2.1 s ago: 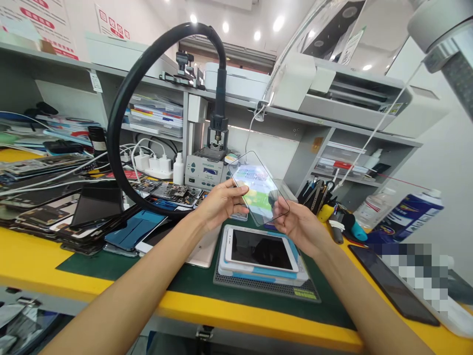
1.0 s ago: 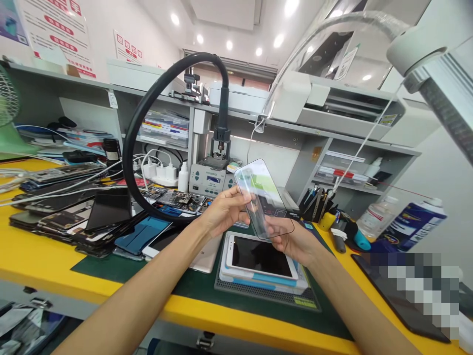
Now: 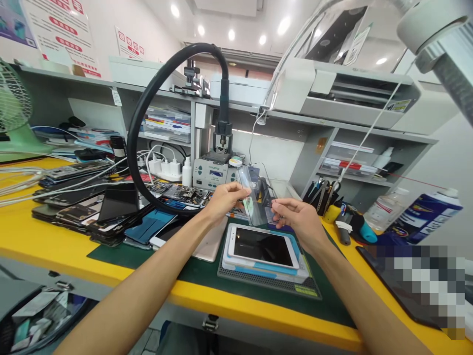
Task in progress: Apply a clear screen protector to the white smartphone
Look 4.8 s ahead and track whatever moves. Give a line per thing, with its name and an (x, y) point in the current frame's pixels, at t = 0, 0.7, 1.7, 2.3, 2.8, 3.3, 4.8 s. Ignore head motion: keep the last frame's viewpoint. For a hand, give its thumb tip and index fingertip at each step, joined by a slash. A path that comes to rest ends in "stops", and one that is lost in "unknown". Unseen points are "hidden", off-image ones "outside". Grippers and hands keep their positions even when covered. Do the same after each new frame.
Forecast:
clear glass screen protector: (265, 194) (273, 193) (271, 224) (267, 241) (265, 245) stops
clear plastic backing film: (251, 195) (221, 189) hidden (205, 199) stops
left hand: (256, 190)/(244, 197) (216, 168)/(217, 182) (247, 213)/(246, 207) (251, 262)/(258, 223) (244, 258)/(248, 226) (245, 260)/(248, 223) (238, 260)/(242, 230)
right hand: (270, 204)/(271, 205) (284, 197)/(283, 196) (282, 221)/(281, 225) (276, 229)/(277, 233) (283, 238)/(273, 232) (298, 275)/(274, 232) (295, 270)/(277, 234)

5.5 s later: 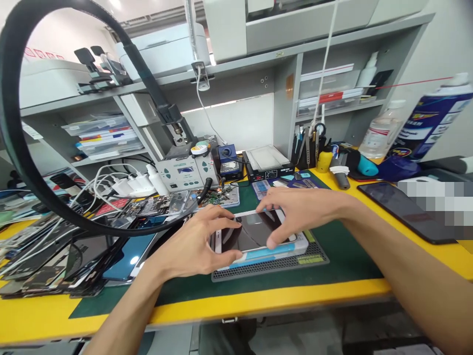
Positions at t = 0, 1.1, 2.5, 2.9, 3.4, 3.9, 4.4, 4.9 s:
left hand: (240, 254)/(242, 228) (246, 199)/(248, 215) (244, 216)/(254, 206) stops
right hand: (274, 247)/(258, 213) (247, 218)/(256, 215) (248, 218)/(240, 219) stops

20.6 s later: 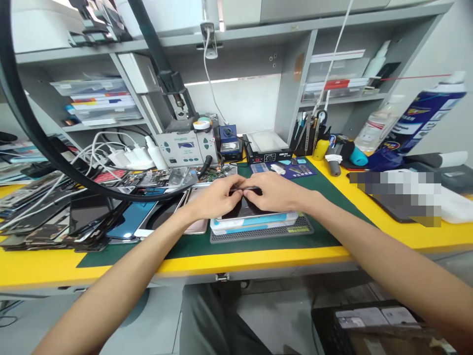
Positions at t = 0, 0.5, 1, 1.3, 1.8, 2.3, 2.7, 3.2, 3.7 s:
clear glass screen protector: (250, 205) (249, 202) (254, 201) (252, 200) (250, 181) (237, 175) (237, 175) (239, 184) (242, 194)
white smartphone: (250, 206) (250, 206) (254, 203) (252, 202) (249, 183) (236, 177) (238, 177) (242, 185) (245, 196)
left hand: (241, 192)/(251, 185) (243, 203)/(242, 183) (240, 224)/(234, 193) (240, 219)/(236, 189) (238, 192)/(232, 156) (243, 178)/(239, 165) (239, 175)/(239, 161) (239, 184)/(247, 170) (244, 195)/(249, 186)
right hand: (247, 193)/(239, 196) (251, 173)/(245, 175) (248, 175)/(246, 181) (250, 179)/(246, 183) (260, 184)/(255, 174) (243, 182)/(249, 170) (241, 186)/(236, 167) (245, 160)/(256, 185) (251, 155)/(259, 172)

